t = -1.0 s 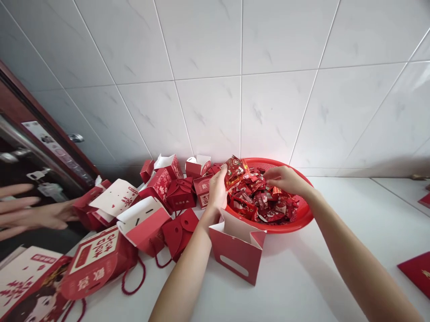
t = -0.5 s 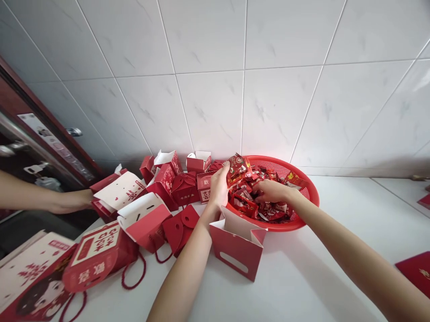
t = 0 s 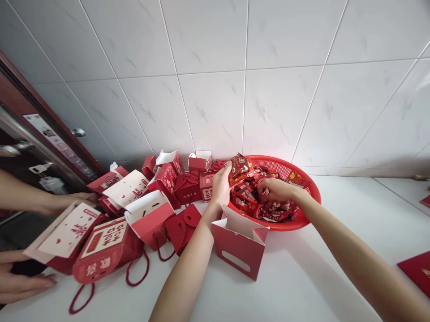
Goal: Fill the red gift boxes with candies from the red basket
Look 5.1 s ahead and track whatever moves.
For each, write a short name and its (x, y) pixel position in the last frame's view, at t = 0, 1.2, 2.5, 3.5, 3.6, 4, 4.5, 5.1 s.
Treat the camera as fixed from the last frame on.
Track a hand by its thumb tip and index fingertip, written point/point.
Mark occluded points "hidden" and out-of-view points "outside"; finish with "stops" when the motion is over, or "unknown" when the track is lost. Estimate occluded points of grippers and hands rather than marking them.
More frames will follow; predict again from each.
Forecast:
red gift box with window: (239, 244) (239, 244) (240, 249) (244, 250) (244, 250) (245, 251) (244, 250) (237, 248)
red candy packet: (240, 169) (244, 169) (229, 216) (245, 206) (254, 206) (249, 206) (247, 204) (246, 202)
red candy packet: (263, 191) (278, 174) (270, 210) (278, 213) (278, 213) (279, 213) (280, 214) (276, 211)
left hand: (235, 158)/(236, 164) (240, 161)/(237, 174) (230, 211)/(211, 225) (246, 202)/(232, 214) (251, 203)/(241, 213) (247, 206)/(241, 213) unknown
right hand: (264, 196)/(261, 196) (278, 163)/(280, 171) (265, 209)/(261, 217) (256, 209)/(273, 221) (258, 209)/(262, 220) (256, 209)/(266, 223) (257, 207)/(274, 219) (252, 212)/(265, 218)

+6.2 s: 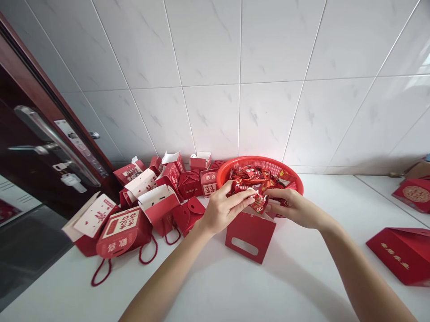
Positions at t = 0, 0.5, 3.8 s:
red gift box with window: (251, 233) (250, 234) (248, 270)
red candy packet: (253, 193) (257, 202) hidden
red candy packet: (279, 204) (279, 206) (276, 247)
left hand: (251, 199)/(258, 192) (254, 209)/(260, 204) unknown
right hand: (264, 203)/(273, 213) (262, 206)/(265, 211) (267, 264)/(253, 252)

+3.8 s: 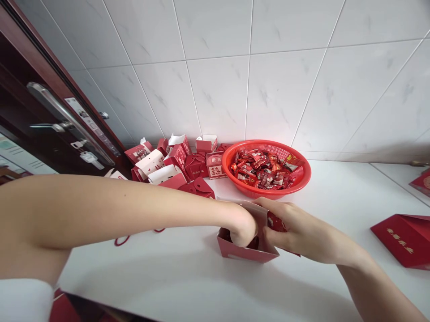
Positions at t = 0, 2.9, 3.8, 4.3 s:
red gift box with window: (247, 240) hidden (260, 236) (265, 230)
red candy packet: (276, 223) hidden (243, 224) (258, 230)
right hand: (266, 236)/(254, 226) (268, 228)/(244, 231) (270, 269)/(263, 270) (270, 259)/(263, 259)

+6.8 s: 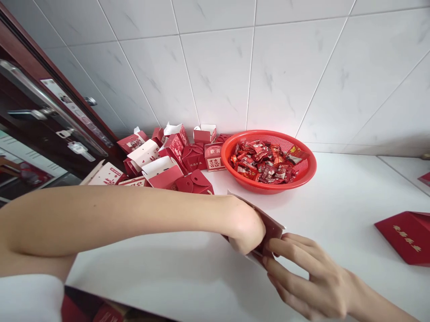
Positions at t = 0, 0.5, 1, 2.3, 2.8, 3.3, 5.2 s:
red gift box with window: (263, 234) (264, 232) (260, 232) (273, 220) (260, 221) (254, 218) (272, 231)

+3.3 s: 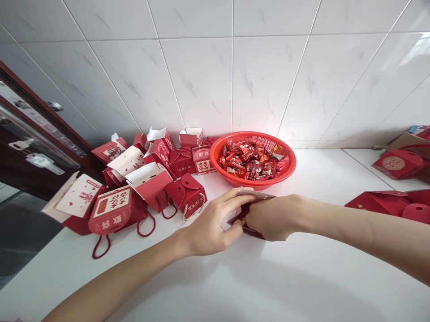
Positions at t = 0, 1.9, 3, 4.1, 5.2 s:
red gift box with window: (247, 213) (264, 222) (253, 221) (261, 223) (257, 217)
left hand: (240, 219)/(266, 200) (248, 228)/(267, 206) (233, 227)/(250, 205) (255, 249)/(250, 242) (248, 244)/(263, 215)

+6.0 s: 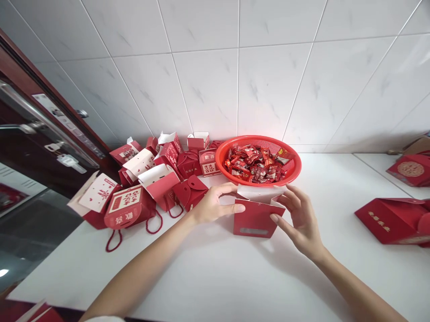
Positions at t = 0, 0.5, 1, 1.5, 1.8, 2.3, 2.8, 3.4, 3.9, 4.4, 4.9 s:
left hand: (247, 208)/(249, 196) (249, 198)/(254, 189) (246, 189)/(251, 181) (246, 189)/(250, 180) (237, 181)/(234, 174) (240, 181)/(242, 175) (242, 181)/(235, 176) (242, 187)/(235, 185) (240, 186)/(234, 182) (240, 186)/(238, 178) (242, 188)/(242, 182)
right hand: (275, 213)/(286, 185) (273, 198)/(269, 185) (265, 188)/(258, 180) (266, 189)/(259, 180) (266, 191)/(259, 182) (264, 196)/(258, 188) (265, 197)/(258, 189) (266, 195)/(258, 187) (267, 196)/(255, 187) (269, 194)/(258, 185) (270, 191)/(259, 187)

